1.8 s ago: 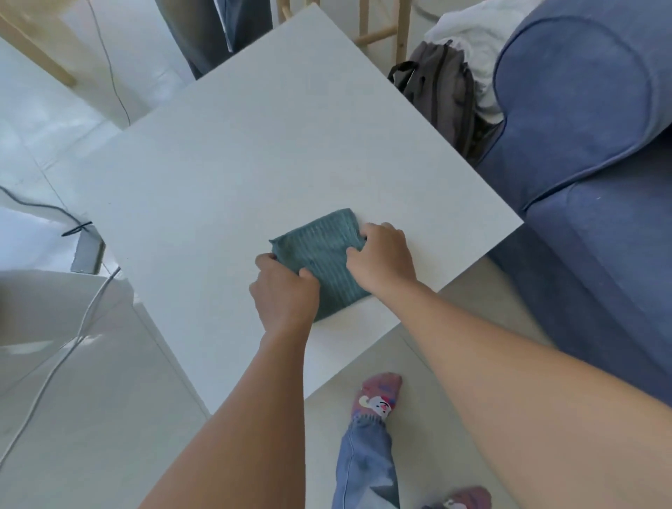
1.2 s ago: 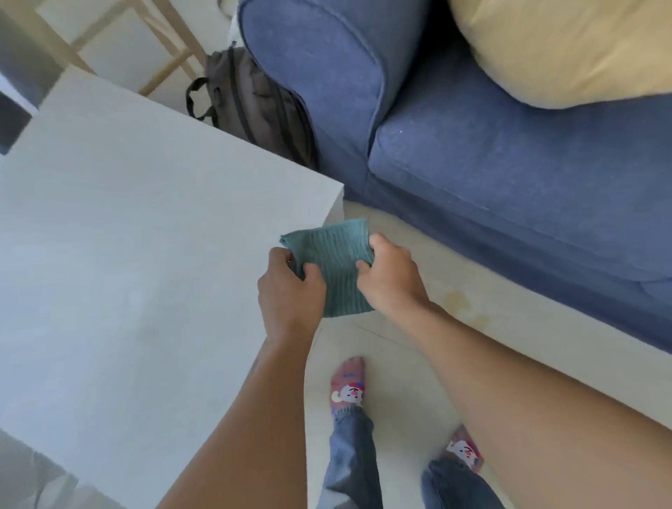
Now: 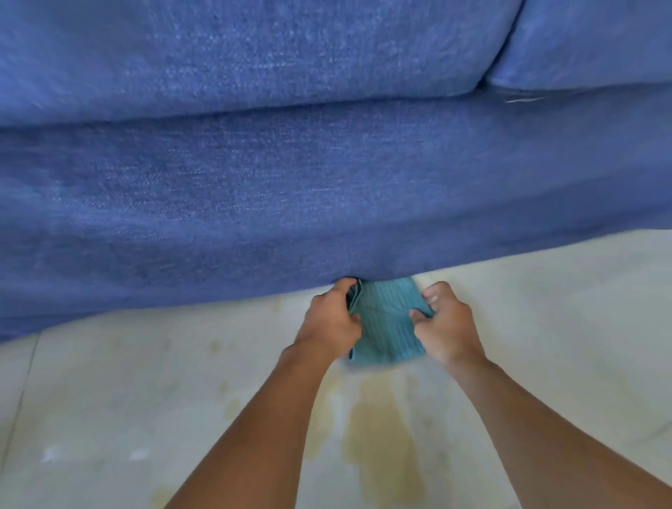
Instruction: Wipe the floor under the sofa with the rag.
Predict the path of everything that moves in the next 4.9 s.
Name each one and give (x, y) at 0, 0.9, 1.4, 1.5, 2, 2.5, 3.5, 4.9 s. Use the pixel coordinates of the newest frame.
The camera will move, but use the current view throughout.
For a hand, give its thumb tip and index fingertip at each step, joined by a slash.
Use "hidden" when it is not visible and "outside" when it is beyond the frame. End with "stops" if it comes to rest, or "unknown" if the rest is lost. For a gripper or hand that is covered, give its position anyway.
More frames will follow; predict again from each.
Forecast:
teal folded rag: (386, 320) (389, 334) (428, 340) (429, 339) (477, 507) outside (400, 450) (290, 333)
left hand: (353, 315)/(355, 280) (289, 391)/(307, 318) (272, 418)/(311, 330) (258, 444)/(309, 331) (247, 454)/(306, 331) (250, 456)/(307, 334) (251, 456)/(270, 334) (154, 474)/(150, 362)
right hand: (414, 311)/(421, 301) (355, 330)/(358, 289) (397, 340)/(399, 298) (400, 340)/(401, 298) (432, 494)/(458, 446) (379, 492)/(429, 460) (353, 443)/(401, 397) (249, 345)/(265, 294)

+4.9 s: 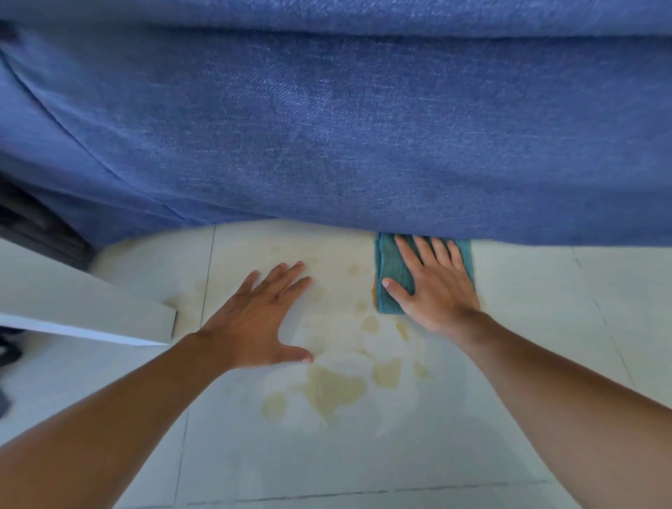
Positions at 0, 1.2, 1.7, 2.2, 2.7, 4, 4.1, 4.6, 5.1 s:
teal folded rag: (423, 273) (250, 302) (231, 371) (264, 418) (384, 418) (262, 380) (248, 396) (311, 406) (537, 359)
left hand: (315, 354)/(309, 269) (206, 466)/(177, 353) outside/(148, 384) outside/(191, 371) (283, 449)/(294, 326) outside/(144, 394) outside/(141, 394) (219, 471)/(207, 360) (316, 386)/(312, 308)
right hand: (388, 275)/(401, 233) (208, 331)/(212, 273) (182, 408)/(189, 338) (218, 455)/(224, 378) (339, 442)/(348, 370) (215, 415)/(223, 343) (199, 436)/(207, 360) (271, 438)/(273, 366) (499, 358)/(523, 315)

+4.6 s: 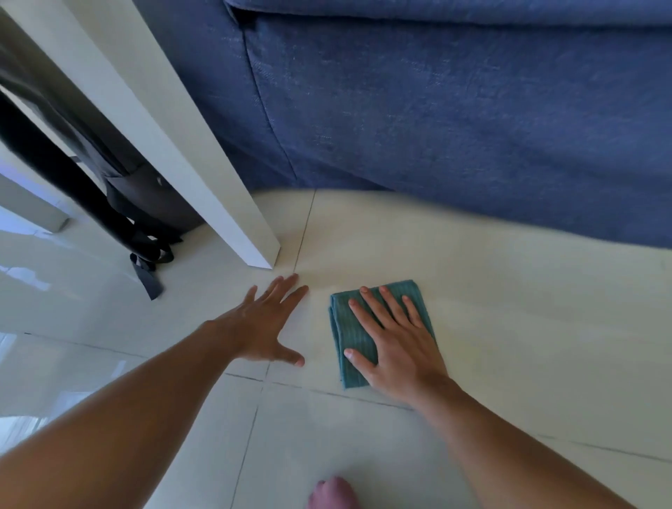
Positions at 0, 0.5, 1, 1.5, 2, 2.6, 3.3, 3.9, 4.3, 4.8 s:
teal folded rag: (382, 333) (605, 340) (450, 260) (375, 295) (381, 297) (412, 246) (405, 302) (607, 373) (533, 282) (392, 266)
left hand: (306, 361)/(305, 282) (388, 320)/(393, 260) (304, 347)/(298, 284) (334, 292)/(332, 258) (361, 269)/(358, 262) (382, 253)/(379, 247) (340, 283)/(345, 252) (402, 279)/(406, 249) (348, 287)/(353, 258) (291, 308)/(294, 279)
right hand: (348, 347)/(355, 296) (564, 332)/(596, 302) (415, 262)/(435, 230) (390, 269)/(392, 246) (416, 274)/(412, 276) (452, 258)/(447, 252) (379, 293)/(390, 257) (590, 354)/(625, 334) (514, 267)/(542, 246) (366, 258)/(382, 227)

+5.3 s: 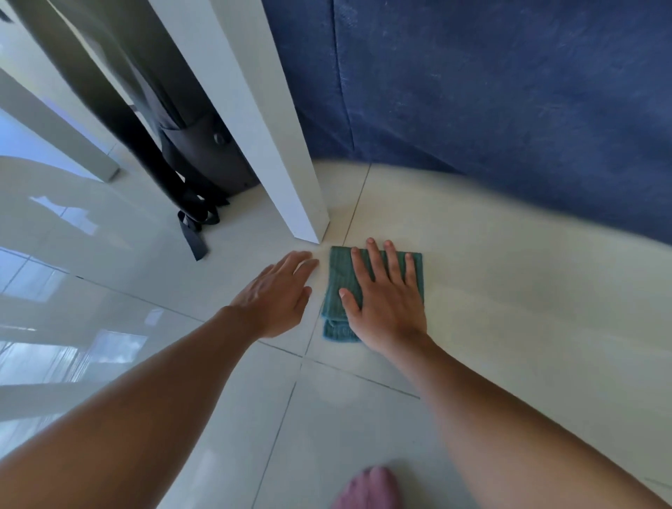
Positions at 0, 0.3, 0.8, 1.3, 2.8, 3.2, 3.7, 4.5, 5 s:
teal folded rag: (374, 294) (350, 351) (382, 281) (382, 290) (644, 349) (639, 305) (500, 248) (399, 319) (611, 364)
left hand: (307, 286)/(313, 259) (313, 285)/(314, 256) (324, 291)/(325, 256) (324, 289)/(327, 257) (427, 279)/(423, 247) (423, 278)/(423, 240) (375, 283)/(370, 244) (341, 281)/(338, 254) (446, 281)/(446, 251)
right hand: (344, 286)/(359, 247) (317, 348)/(335, 300) (353, 272)/(372, 232) (352, 280)/(371, 242) (615, 328)/(652, 298) (611, 285)/(649, 256) (470, 235)/(495, 203) (367, 313)/(384, 269) (575, 346)/(600, 305)

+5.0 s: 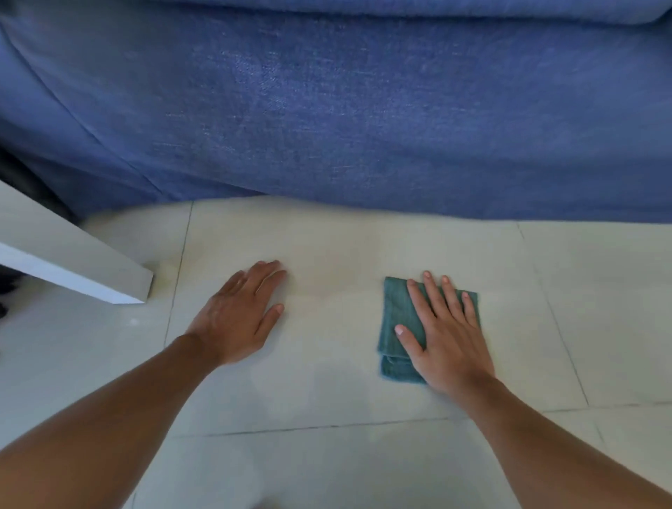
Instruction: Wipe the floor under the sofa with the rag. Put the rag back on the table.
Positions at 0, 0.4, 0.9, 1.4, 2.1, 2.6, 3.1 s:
teal folded rag: (429, 331) (404, 310) (374, 312) (379, 310) (349, 263) (248, 190) outside
left hand: (278, 304)/(278, 273) (281, 305)/(283, 271) (339, 289)/(330, 259) (346, 265)/(343, 257) (324, 257)/(322, 222) (211, 196)/(200, 144) unknown
right hand: (401, 325)/(414, 282) (374, 302)/(389, 260) (405, 291)/(423, 274) (415, 285)/(415, 267) (371, 248)/(355, 231) (288, 175)/(255, 152) outside

